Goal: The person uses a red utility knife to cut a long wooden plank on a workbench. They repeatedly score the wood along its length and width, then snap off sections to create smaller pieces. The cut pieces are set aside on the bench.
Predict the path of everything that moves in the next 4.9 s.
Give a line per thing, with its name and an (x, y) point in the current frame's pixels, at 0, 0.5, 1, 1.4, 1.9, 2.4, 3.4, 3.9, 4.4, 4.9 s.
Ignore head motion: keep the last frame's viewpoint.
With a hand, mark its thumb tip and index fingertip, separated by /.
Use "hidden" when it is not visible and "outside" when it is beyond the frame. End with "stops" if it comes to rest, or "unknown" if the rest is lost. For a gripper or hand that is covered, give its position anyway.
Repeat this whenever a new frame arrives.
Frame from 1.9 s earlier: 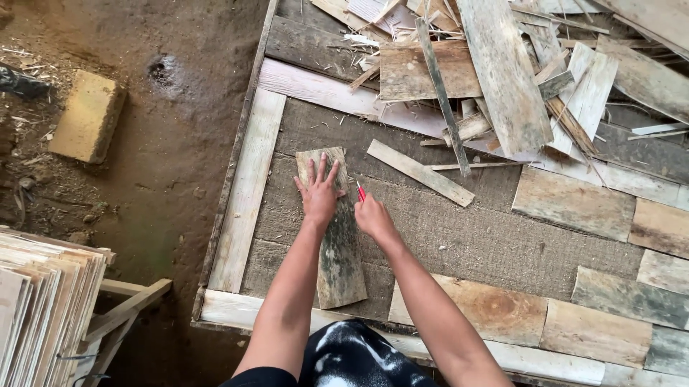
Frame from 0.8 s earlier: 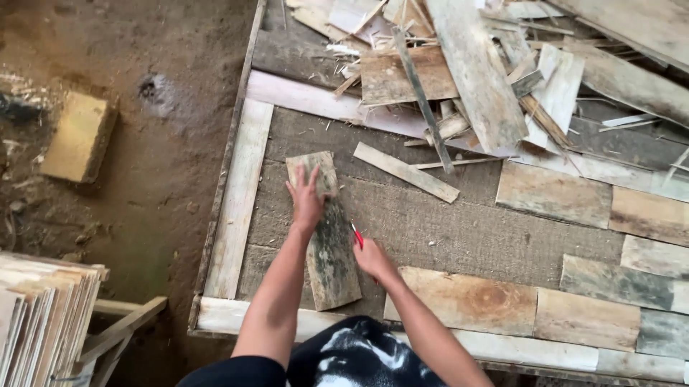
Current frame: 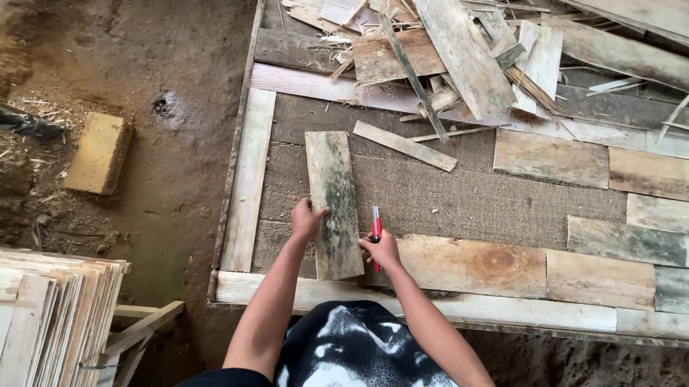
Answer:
thin wooden plank with dark green stains: (334, 204) (350, 193) (352, 197) (344, 190) (439, 209) (500, 222) (511, 220) stops
red utility knife: (377, 232) (381, 234) (399, 227) (441, 241) (529, 260) (585, 243) (592, 227) (590, 230) stops
left hand: (333, 212)/(316, 207) (340, 205)/(327, 194) (324, 188)/(332, 188) (325, 182)/(320, 178) (371, 188)/(357, 179) (444, 220)/(424, 207) (458, 226)/(445, 208) (454, 227)/(442, 211) stops
right hand: (359, 243)/(368, 239) (361, 240)/(374, 242) (376, 234)/(385, 231) (419, 237)/(423, 246) (512, 251)/(512, 252) (568, 246)/(571, 242) (582, 236)/(580, 231) (581, 241)/(578, 237) stops

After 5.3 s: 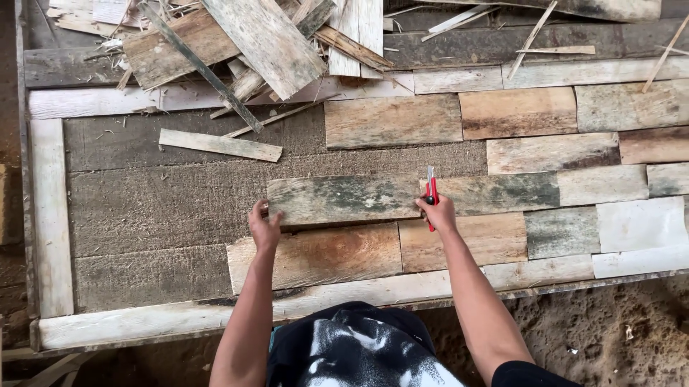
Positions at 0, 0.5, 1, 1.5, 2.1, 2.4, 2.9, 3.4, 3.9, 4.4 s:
thin wooden plank with dark green stains: (343, 200) (292, 196) (186, 234) (120, 213) (123, 213) (112, 219) (79, 141) (120, 201) (110, 203) (112, 203)
red utility knife: (432, 195) (391, 195) (293, 207) (206, 211) (169, 217) (158, 217) (165, 189) (178, 210) (159, 198) (132, 169)
left hand: (282, 214)/(266, 200) (219, 208)/(193, 196) (199, 251)/(203, 235) (104, 204)/(98, 201) (116, 210)/(104, 203) (64, 207)/(63, 192) (49, 177)/(32, 169) (119, 212)/(112, 216) (103, 209)/(83, 196) (113, 196)/(97, 167)
right hand: (418, 203)/(420, 198) (371, 200)/(379, 198) (281, 213)/(289, 212) (193, 207)/(194, 212) (155, 234)/(166, 225) (141, 230)/(153, 222) (160, 174)/(153, 187) (168, 205)/(167, 211) (147, 202)/(156, 203) (124, 178)/(139, 179)

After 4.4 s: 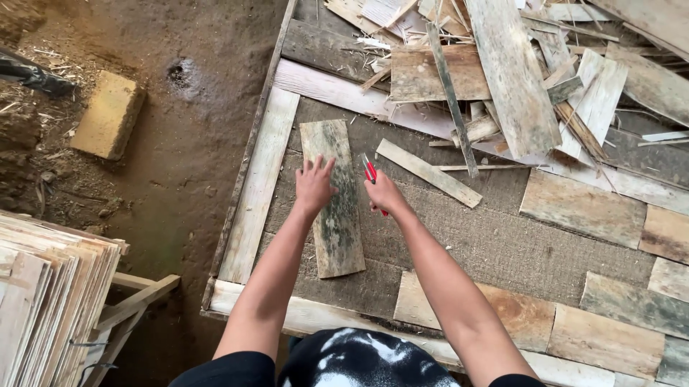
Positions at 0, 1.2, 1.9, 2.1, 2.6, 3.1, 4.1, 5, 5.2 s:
thin wooden plank with dark green stains: (334, 199) (336, 200) (346, 191) (338, 211) stops
red utility knife: (372, 177) (372, 228) (388, 201) (386, 211) (374, 180) (350, 140) (345, 136) stops
left hand: (338, 192)/(334, 160) (311, 233)/(325, 212) (334, 162)/(329, 154) (327, 180)/(320, 174) (329, 179)/(325, 155) (338, 180)/(337, 149) stops
right hand: (366, 184)/(370, 186) (358, 240)/(365, 231) (377, 196)/(379, 199) (373, 208)/(377, 208) (367, 188)/(370, 188) (342, 158)/(352, 151) (338, 157)/(348, 145) (333, 158)/(342, 152) (334, 161)/(343, 153)

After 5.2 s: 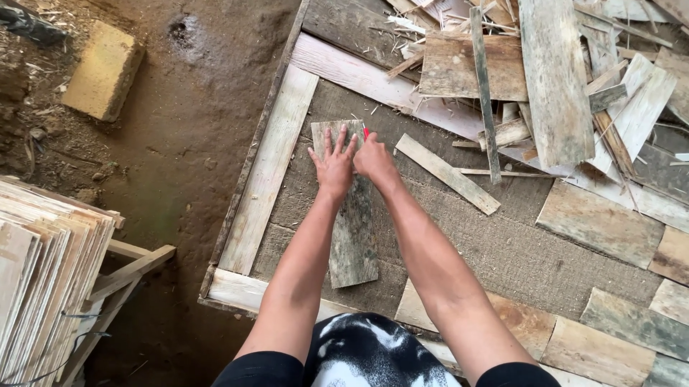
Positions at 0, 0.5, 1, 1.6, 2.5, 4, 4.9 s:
red utility knife: (367, 133) (367, 145) (369, 159) (372, 181) (372, 200) (376, 243) (380, 263)
left hand: (353, 175)/(355, 140) (351, 170)/(355, 139) (355, 174)/(356, 138) (355, 172)/(355, 139) (362, 207)/(360, 174) (362, 231)/(361, 201) (365, 249)/(365, 220)
right hand: (356, 160)/(365, 150) (359, 168)/(368, 157) (360, 184)/(370, 173) (365, 207)/(376, 189) (366, 223)/(377, 206) (372, 268)/(378, 251) (376, 287)/(383, 270)

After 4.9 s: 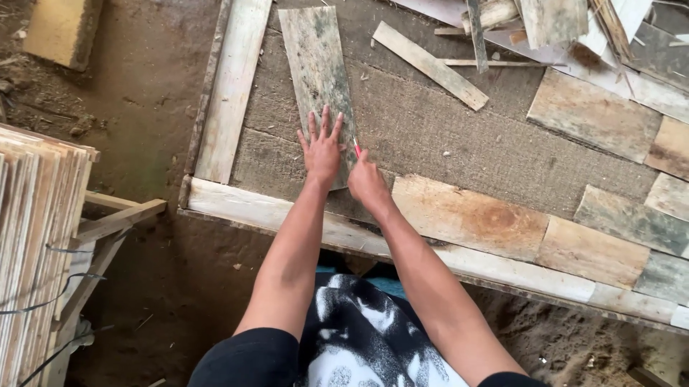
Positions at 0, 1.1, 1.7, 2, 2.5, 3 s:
thin wooden plank with dark green stains: (321, 98) (325, 102) (335, 105) (336, 105) (343, 104) (443, 106)
red utility knife: (357, 151) (366, 193) (378, 217) (397, 223) (417, 206) (477, 174)
left hand: (345, 149)/(342, 114) (349, 163)/(346, 131) (339, 161)/(334, 130) (324, 162)/(312, 143) (323, 157)/(319, 143) (418, 168)/(412, 145)
right hand: (355, 174)/(362, 160) (368, 215)/(373, 198) (365, 225)/(374, 227) (393, 222)/(391, 218) (401, 207)/(399, 201) (454, 167)/(456, 166)

